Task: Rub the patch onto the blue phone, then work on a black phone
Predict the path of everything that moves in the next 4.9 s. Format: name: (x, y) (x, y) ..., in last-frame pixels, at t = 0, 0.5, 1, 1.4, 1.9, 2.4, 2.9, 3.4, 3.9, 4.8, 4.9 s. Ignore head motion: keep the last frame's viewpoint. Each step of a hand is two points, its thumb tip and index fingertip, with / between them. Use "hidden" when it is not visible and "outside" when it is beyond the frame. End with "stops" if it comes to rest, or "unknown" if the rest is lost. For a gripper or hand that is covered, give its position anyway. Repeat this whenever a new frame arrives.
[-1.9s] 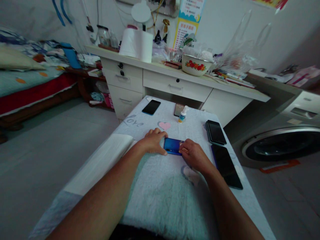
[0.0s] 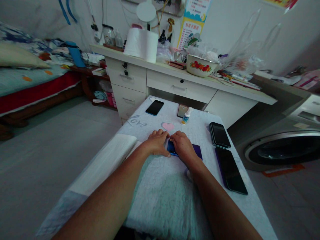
small white wipe: (170, 139) (177, 141) (174, 147) (176, 148) (170, 142) (179, 144) (181, 155) (182, 150) (190, 145) (189, 147) (189, 148)
right hand: (172, 140)/(170, 140) (178, 141)/(176, 142) (177, 147)/(174, 150) (178, 147)/(175, 149) (171, 143)/(168, 145) (181, 144)/(178, 146) (183, 156)/(181, 159) (184, 149)/(181, 151) (192, 145)/(188, 147) (190, 146)/(187, 148) (191, 149)/(188, 151)

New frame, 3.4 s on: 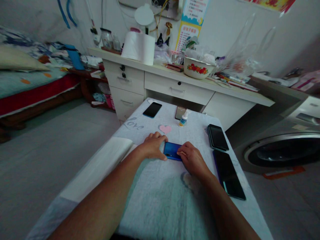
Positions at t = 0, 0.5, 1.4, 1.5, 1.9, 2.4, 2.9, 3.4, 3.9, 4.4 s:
small white wipe: (178, 153) (186, 148) (185, 150) (185, 151) (181, 156) (175, 159) (177, 160) (174, 159) (187, 162) hidden
right hand: (180, 152)/(177, 154) (188, 148)/(185, 150) (186, 149)/(183, 151) (187, 152)/(184, 154) (183, 156)/(181, 159) (178, 158)/(174, 162) (180, 159)/(177, 162) (177, 159)/(174, 162) (190, 161)/(188, 165) (202, 164)/(198, 166)

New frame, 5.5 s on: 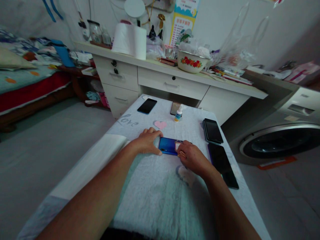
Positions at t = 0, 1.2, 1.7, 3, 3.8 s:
right hand: (181, 154)/(179, 156) (198, 156)/(195, 157) (195, 146)/(193, 147) (197, 157)/(195, 159) (183, 154)/(181, 156)

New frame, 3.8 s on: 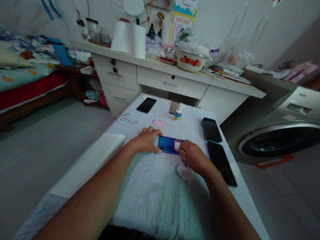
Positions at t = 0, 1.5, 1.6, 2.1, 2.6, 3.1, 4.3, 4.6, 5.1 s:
right hand: (182, 152)/(180, 154) (189, 153)/(186, 154) (186, 151)/(184, 152) (189, 147)/(187, 148) (187, 151)/(184, 152) (185, 142)/(183, 143) (182, 142)/(180, 143) (184, 146)/(182, 147) (187, 143)/(186, 144)

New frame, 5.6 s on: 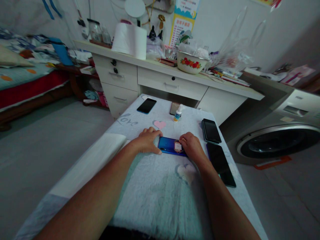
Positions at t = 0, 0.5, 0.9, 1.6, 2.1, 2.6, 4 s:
right hand: (181, 140)/(179, 142) (189, 142)/(187, 143) (183, 139)/(180, 142) (192, 142)/(191, 143) (185, 140)/(183, 141) (181, 139)/(179, 141) (193, 144)/(192, 145)

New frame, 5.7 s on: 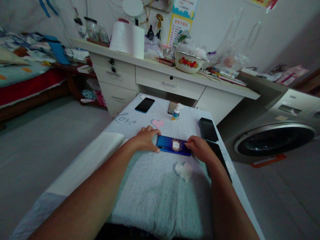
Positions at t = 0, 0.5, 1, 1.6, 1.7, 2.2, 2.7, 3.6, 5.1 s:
small white wipe: hidden hidden hidden (174, 142) (173, 142) (178, 138) (179, 140) (182, 143) hidden
left hand: (157, 152)/(160, 136) (158, 152)/(160, 136) (158, 152)/(160, 134) (172, 150)/(168, 151) (173, 150)/(171, 153) (184, 144)/(182, 144) (186, 148)/(181, 145) (184, 149)/(181, 154) (164, 129)/(164, 133)
right hand: (188, 144)/(189, 146) (188, 144)/(187, 146) (184, 145)/(184, 144) (176, 142)/(174, 138) (176, 141)/(174, 133) (185, 136)/(182, 136) (187, 135)/(182, 137) (192, 131)/(186, 137) (184, 140)/(185, 141)

